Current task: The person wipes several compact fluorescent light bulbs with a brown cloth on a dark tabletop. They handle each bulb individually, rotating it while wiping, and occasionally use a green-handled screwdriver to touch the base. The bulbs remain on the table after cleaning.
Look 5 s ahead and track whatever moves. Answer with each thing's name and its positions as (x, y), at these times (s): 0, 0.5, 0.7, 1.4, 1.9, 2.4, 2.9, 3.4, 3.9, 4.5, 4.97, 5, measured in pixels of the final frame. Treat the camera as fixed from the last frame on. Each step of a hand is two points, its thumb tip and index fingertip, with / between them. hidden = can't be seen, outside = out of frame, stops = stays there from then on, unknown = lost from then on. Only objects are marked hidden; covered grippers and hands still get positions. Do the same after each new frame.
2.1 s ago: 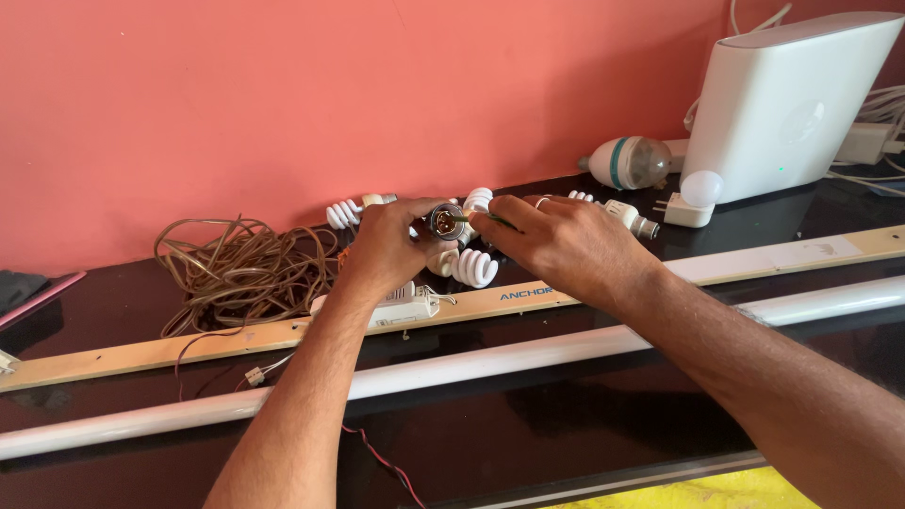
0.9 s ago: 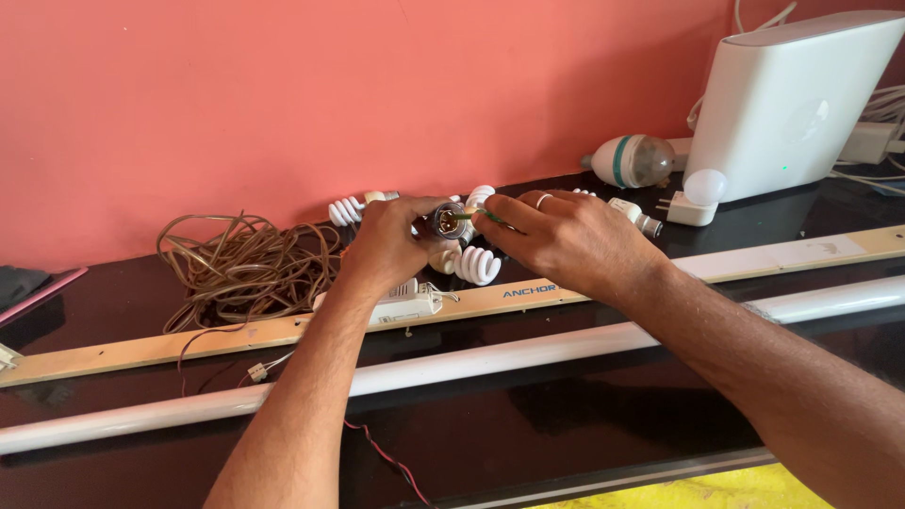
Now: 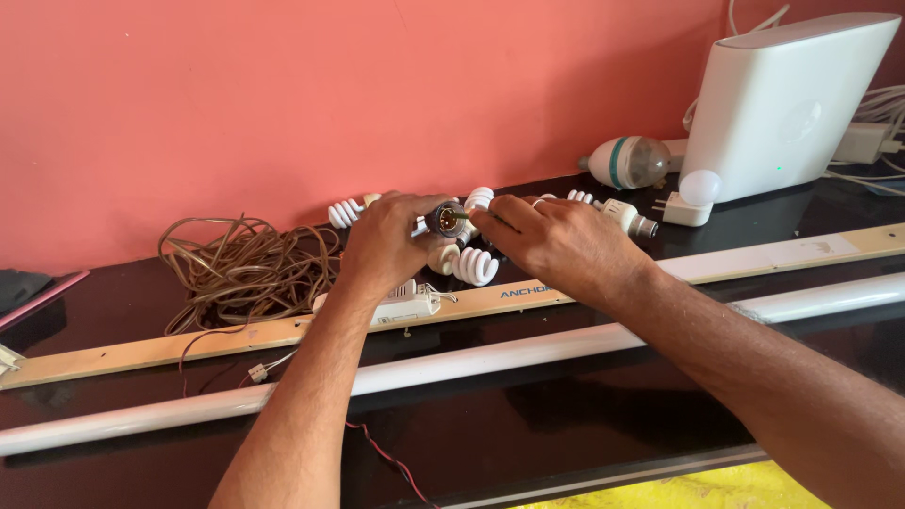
grey and orange bulb socket adapter: (443, 219) (434, 220) (438, 222) (436, 226) (431, 223) (413, 212) (417, 211) (420, 222) (425, 218) (432, 221) (427, 225) (426, 225)
green-handled screwdriver: (488, 219) (508, 173) (511, 177) (599, 242) (581, 238) (590, 241) (603, 246) stops
spiral CFL bulb with yellowed base: (464, 264) (464, 264) (464, 264) (464, 264) (464, 264) (464, 264) (459, 257) (470, 254) (485, 229) (495, 217) (487, 221) (488, 221)
left hand: (444, 242)/(451, 198) (462, 238)/(442, 201) (461, 242)/(442, 201) (453, 249)/(440, 209) (448, 245)/(433, 210) (428, 232)/(409, 201) (432, 234)/(419, 198) (435, 240)/(424, 207) (435, 244)/(429, 211) (443, 244)/(438, 208) (456, 245)/(436, 219) (454, 247)/(434, 224)
right hand: (526, 237)/(482, 206) (522, 191)/(527, 171) (518, 197)/(520, 175) (633, 252)/(621, 239) (619, 242)/(617, 236) (527, 233)/(531, 206) (455, 283)/(462, 233) (482, 279)/(478, 235) (491, 252)/(488, 215) (493, 239)/(492, 195) (491, 233)/(492, 204) (490, 233)/(490, 202)

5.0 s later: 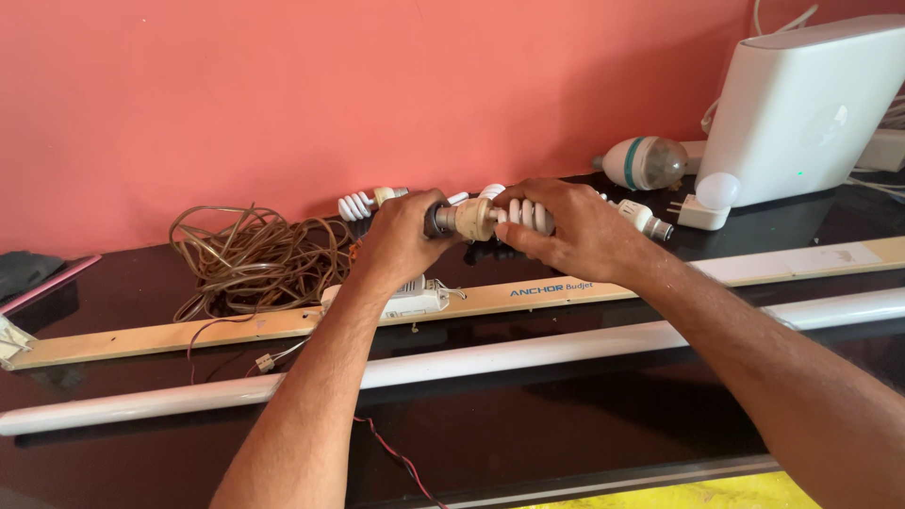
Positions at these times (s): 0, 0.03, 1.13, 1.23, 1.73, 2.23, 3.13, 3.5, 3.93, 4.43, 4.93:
grey and orange bulb socket adapter: (437, 221) (436, 221) (451, 236) (450, 236) (452, 238) (453, 228) (461, 226) (454, 233) (462, 241) (454, 233) (433, 224)
green-handled screwdriver: (615, 247) (615, 247) (615, 247) (615, 247) (615, 247) (615, 247) (615, 247) (615, 247) (615, 247) (615, 247) (594, 240)
spiral CFL bulb with yellowed base: (499, 218) (500, 218) (499, 236) (498, 237) (491, 236) (496, 228) (517, 217) (512, 222) (508, 218) (504, 214) (472, 194)
left hand: (466, 241)/(446, 215) (464, 243)/(445, 220) (455, 259)/(458, 231) (455, 259)/(458, 229) (457, 254)/(464, 229) (450, 242)/(450, 216) (468, 260)/(457, 212) (487, 265)/(474, 205) (499, 256)/(472, 221) (472, 250)/(462, 222) (464, 237)/(446, 213)
right hand: (502, 231)/(504, 201) (502, 231)/(502, 199) (487, 268)/(483, 210) (487, 268)/(489, 211) (483, 265)/(488, 212) (487, 257)/(491, 199) (517, 249)/(505, 196) (507, 255)/(498, 201) (496, 255)/(499, 198) (535, 178)/(541, 158) (610, 256)/(617, 245)

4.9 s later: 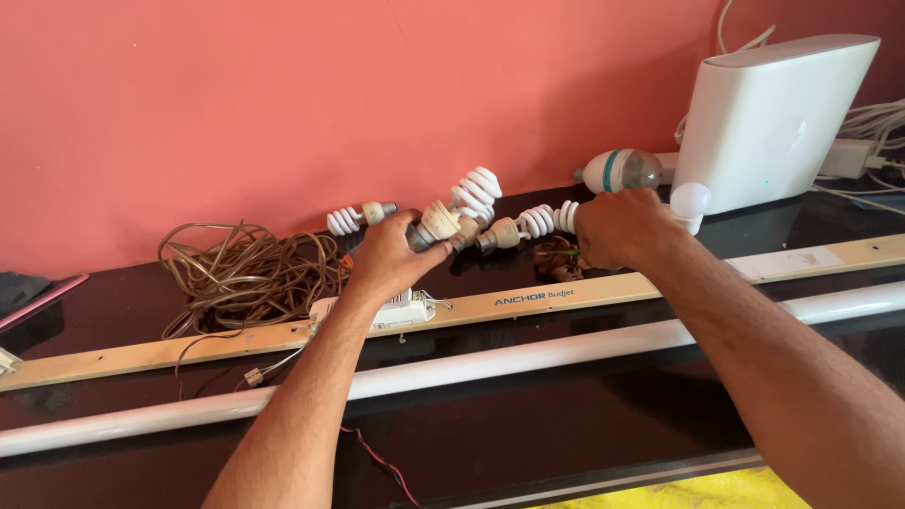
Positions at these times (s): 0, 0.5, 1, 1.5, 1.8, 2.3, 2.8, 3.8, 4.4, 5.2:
grey and orange bulb socket adapter: (420, 238) (421, 236) (425, 239) (433, 241) (434, 244) (446, 255) (455, 259) (457, 256) (437, 244) (440, 244)
green-handled screwdriver: (573, 252) (578, 241) (587, 237) hidden hidden hidden hidden hidden hidden hidden
spiral CFL bulb with yellowed base: (458, 208) (461, 206) (460, 208) (469, 214) (473, 217) (497, 235) (497, 250) (494, 245) (477, 223) (474, 216)
brown cloth: (559, 257) (559, 257) (559, 257) (559, 257) (559, 257) hidden hidden hidden (560, 265) (497, 234)
left hand: (451, 250)/(433, 227) (453, 253)/(429, 231) (461, 253)/(434, 234) (452, 258)/(437, 232) (456, 260)/(438, 233) (461, 276)/(458, 245) (467, 280)/(468, 244) (491, 283)/(469, 244) (460, 259)/(447, 235) (472, 260)/(452, 236)
right hand: (593, 265)/(599, 255) (613, 254)/(620, 243) (626, 244)/(630, 237) (547, 270)/(553, 259) (546, 278)/(547, 272) (507, 280)/(494, 181) (486, 284)/(484, 227) (499, 270)/(480, 223) (558, 269)/(566, 238) (514, 234)/(487, 216)

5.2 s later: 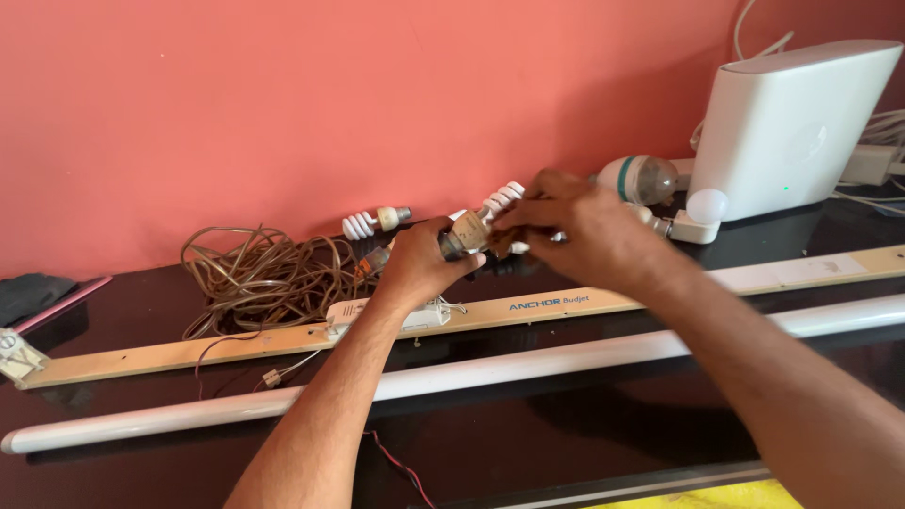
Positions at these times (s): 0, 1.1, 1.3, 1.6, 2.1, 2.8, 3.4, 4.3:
grey and orange bulb socket adapter: (451, 246) hidden hidden (473, 251) (450, 240) stops
spiral CFL bulb with yellowed base: (485, 219) (488, 241) (488, 242) (497, 241) (486, 216) stops
brown cloth: (509, 238) (478, 247) (476, 244) (507, 232) (565, 172) (566, 214) (565, 243) (534, 196)
left hand: (483, 263)/(463, 238) (486, 264)/(476, 236) (479, 263)/(476, 238) (482, 271)/(485, 228) (464, 260)/(455, 235) stops
right hand: (526, 238)/(499, 220) (486, 265)/(468, 225) (486, 255)/(477, 227) (497, 225)/(492, 207) (538, 199)/(544, 138) (547, 234)/(541, 212) (563, 200)/(553, 191) (534, 184)/(516, 156)

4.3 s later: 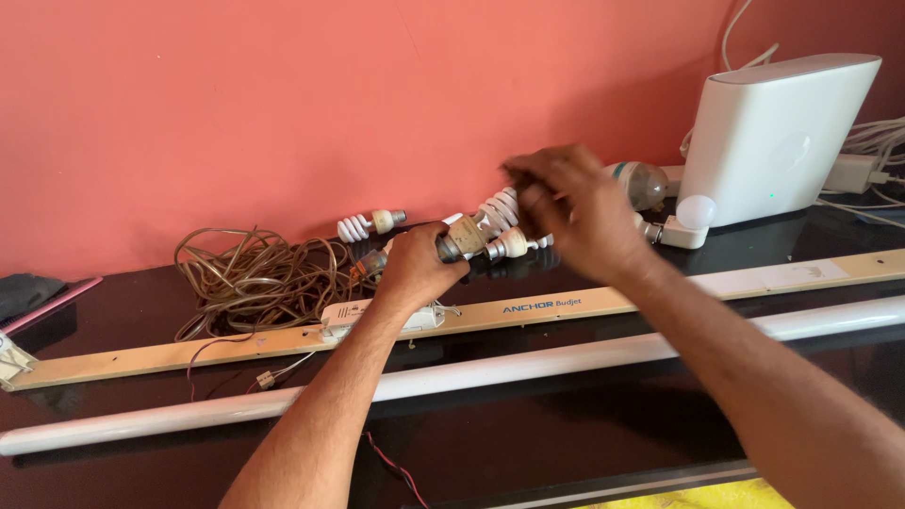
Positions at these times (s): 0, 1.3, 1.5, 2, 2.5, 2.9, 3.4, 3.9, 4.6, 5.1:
spiral CFL bulb with yellowed base: (482, 223) (484, 221) (482, 229) (499, 230) (501, 234) (505, 227) (509, 226) (511, 228) (497, 237) (481, 251)
brown cloth: (532, 201) (485, 272) (520, 215) (575, 184) (560, 232) (560, 224) (562, 225) (565, 221) (549, 249) (507, 252)
left hand: (464, 267)/(453, 242) (479, 284)/(470, 267) (470, 275)/(466, 258) (478, 281)/(468, 241) (479, 288)/(474, 242) (486, 276)/(466, 238) (488, 277)/(471, 239) (493, 270)/(476, 230) (499, 272)/(481, 228) (479, 283)/(477, 259)
right hand: (532, 188)/(515, 161) (487, 273)/(476, 259) (537, 219)/(513, 215) (545, 179)/(541, 159) (512, 258)/(520, 205) (515, 227)/(529, 212) (511, 229)/(523, 200) (516, 216)/(537, 233) (523, 201)/(523, 225) (489, 240)/(462, 215)

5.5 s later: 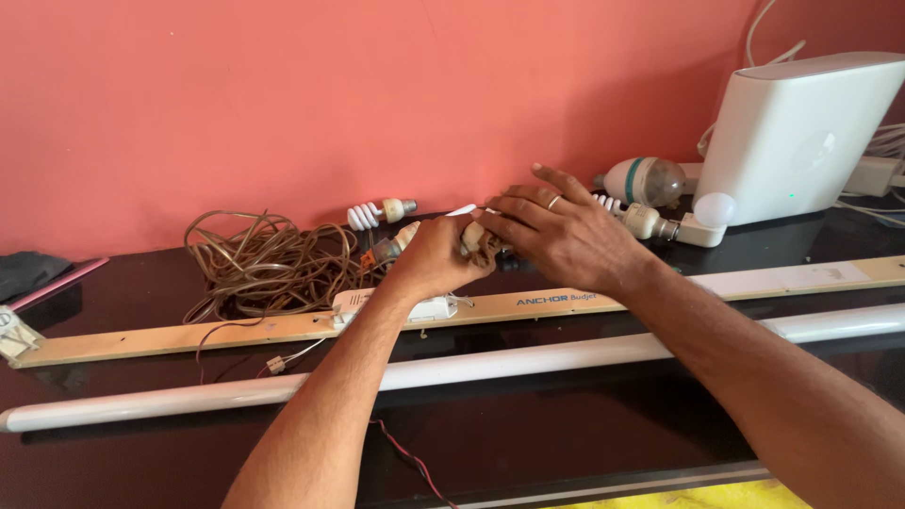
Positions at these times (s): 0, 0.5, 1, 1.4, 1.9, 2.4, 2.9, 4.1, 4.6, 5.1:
spiral CFL bulb with yellowed base: (484, 238) (491, 222) (501, 240) (496, 220) (493, 204) (472, 193) (474, 198) (470, 191) (491, 204) (489, 208)
brown cloth: (484, 246) (581, 195) (533, 188) (551, 228) (556, 260) (532, 250) (517, 255) (500, 255) (512, 262) (513, 262)
left hand: (490, 272)/(483, 245) (481, 265)/(474, 237) (483, 276)/(482, 250) (494, 264)/(484, 232) (503, 235)/(488, 218) (496, 232)/(483, 219) (500, 240)/(488, 224) (480, 209)/(482, 211) (477, 206)/(491, 220) (464, 194)/(483, 210)
right hand: (514, 243)/(479, 213) (585, 175)/(558, 163) (524, 215)/(513, 186) (540, 216)/(539, 206) (544, 243)/(544, 203) (542, 217)/(534, 204) (535, 219)/(521, 218) (524, 211)/(525, 215) (518, 216)/(512, 221) (519, 218)/(514, 223)

